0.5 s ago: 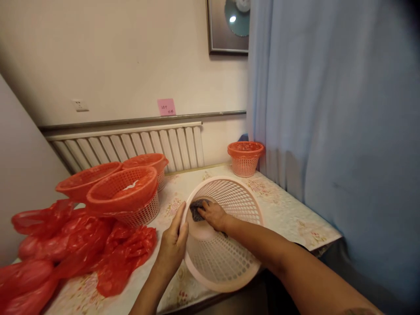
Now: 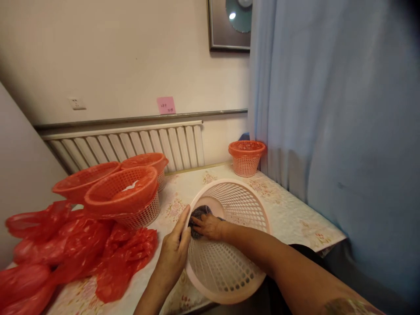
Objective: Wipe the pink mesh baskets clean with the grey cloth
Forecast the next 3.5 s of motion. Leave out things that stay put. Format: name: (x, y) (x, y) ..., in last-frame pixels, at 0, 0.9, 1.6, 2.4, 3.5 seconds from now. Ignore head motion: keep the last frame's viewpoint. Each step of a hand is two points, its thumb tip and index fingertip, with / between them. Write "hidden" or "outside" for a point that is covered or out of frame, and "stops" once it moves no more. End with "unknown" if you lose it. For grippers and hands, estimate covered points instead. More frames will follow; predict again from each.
grey cloth: (199, 219) (216, 224) (201, 233) (202, 231) (201, 236)
left hand: (187, 226)/(186, 206) (185, 232)/(182, 212) (185, 236)/(182, 215) (188, 237)/(187, 215) (186, 233)/(186, 212)
right hand: (200, 233)/(195, 230) (211, 222)/(212, 217) (192, 219)/(195, 215) (205, 233)/(205, 228) (197, 233)/(200, 229)

